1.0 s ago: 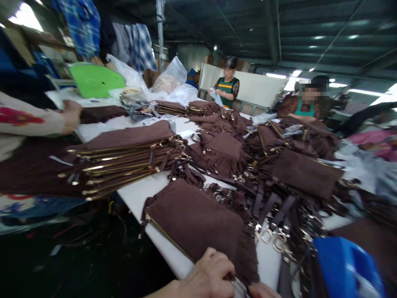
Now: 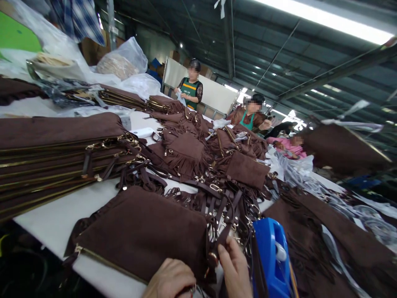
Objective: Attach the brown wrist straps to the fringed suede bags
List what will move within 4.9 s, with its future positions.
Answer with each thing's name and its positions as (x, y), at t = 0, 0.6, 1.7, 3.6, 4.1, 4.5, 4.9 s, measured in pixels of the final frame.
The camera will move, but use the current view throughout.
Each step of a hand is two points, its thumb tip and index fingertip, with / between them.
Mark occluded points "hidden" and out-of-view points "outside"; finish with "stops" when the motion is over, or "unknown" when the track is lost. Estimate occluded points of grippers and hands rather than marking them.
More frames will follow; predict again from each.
brown wrist strap with clasp: (224, 235) (251, 266) outside hidden (257, 265) stops
brown wrist strap with clasp: (239, 285) (239, 285) (239, 285) (239, 285) outside outside outside
left hand: (193, 291)/(195, 288) (185, 291)/(195, 286) outside unknown
right hand: (220, 243)/(216, 242) (268, 250)/(269, 251) (262, 291)/(256, 280) (234, 245)/(233, 244) (238, 283)/(229, 267) unknown

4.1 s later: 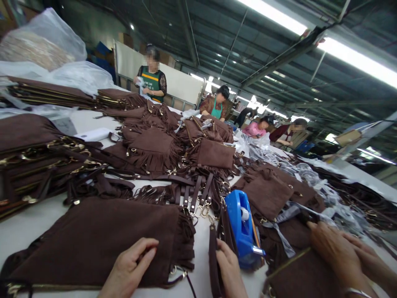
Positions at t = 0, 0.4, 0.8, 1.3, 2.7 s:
brown fringed suede bag: (105, 240) (105, 240) (105, 240) (105, 240) (117, 239)
brown wrist strap with clasp: (214, 261) (175, 282) (174, 290) (172, 297) (193, 291)
left hand: (159, 252)/(160, 251) (179, 242)/(178, 245) (176, 259)/(171, 275) (171, 261)/(165, 282) (159, 292)/(161, 295)

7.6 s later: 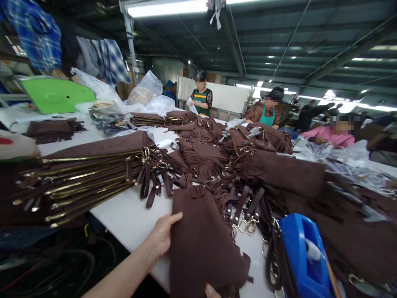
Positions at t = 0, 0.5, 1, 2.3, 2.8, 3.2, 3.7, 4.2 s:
brown fringed suede bag: (203, 242) (199, 240) (165, 203) (174, 223) (174, 223) (174, 223) (174, 222) (175, 221)
brown wrist strap with clasp: hidden hidden hidden (253, 246) outside outside outside outside
left hand: (186, 217)/(187, 217) (190, 222)/(189, 211) (158, 221)/(180, 211) (225, 274)/(221, 285) (214, 279)/(208, 290) (209, 278)/(203, 294) (206, 267)/(210, 264) (206, 253)/(206, 263)

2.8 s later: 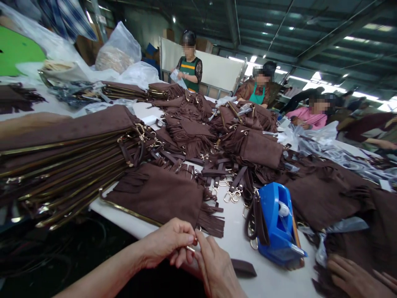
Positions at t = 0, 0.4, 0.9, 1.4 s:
brown wrist strap with clasp: (236, 267) (235, 278) (241, 282) (241, 266)
left hand: (201, 239)/(195, 247) (197, 238)/(191, 251) (194, 231)/(198, 228) (194, 220)/(194, 228)
right hand: (199, 254)/(195, 232) (194, 254)/(189, 241) (212, 244)/(209, 235) (207, 224)/(204, 225)

